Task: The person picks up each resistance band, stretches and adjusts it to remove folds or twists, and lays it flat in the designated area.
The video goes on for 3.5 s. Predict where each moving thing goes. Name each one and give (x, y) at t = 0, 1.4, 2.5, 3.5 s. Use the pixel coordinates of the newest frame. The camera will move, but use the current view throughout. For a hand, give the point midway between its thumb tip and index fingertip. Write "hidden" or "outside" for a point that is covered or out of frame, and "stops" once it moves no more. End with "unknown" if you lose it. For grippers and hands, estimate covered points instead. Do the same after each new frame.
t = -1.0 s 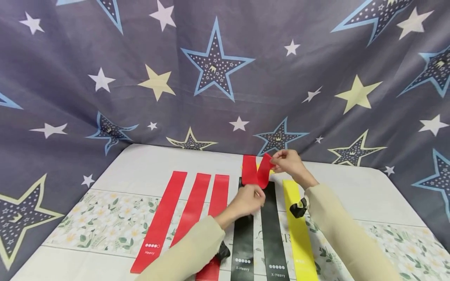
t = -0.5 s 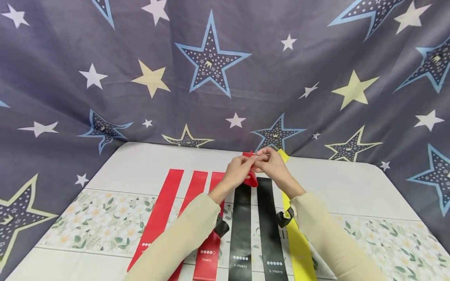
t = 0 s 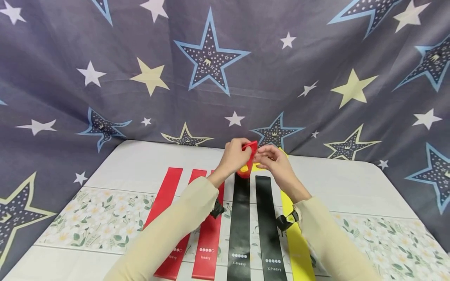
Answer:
red resistance band: (247, 164) (243, 171) (260, 149) (283, 156)
left hand: (247, 146) (255, 138) (262, 133) (264, 191)
right hand: (253, 155) (253, 143) (267, 109) (296, 101)

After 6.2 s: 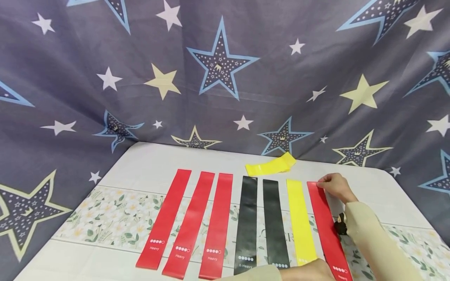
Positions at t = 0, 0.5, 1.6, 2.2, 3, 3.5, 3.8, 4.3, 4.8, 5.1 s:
red resistance band: (325, 226) (329, 217) stops
yellow resistance band: (271, 166) (271, 166) (273, 165) (273, 165) (278, 163) (281, 165) (278, 168) (271, 179) (271, 184) (271, 188)
right hand: (315, 184) (310, 178) (272, 184) (260, 197) (265, 188) (272, 174) (272, 172) (267, 178) (265, 182) (265, 183)

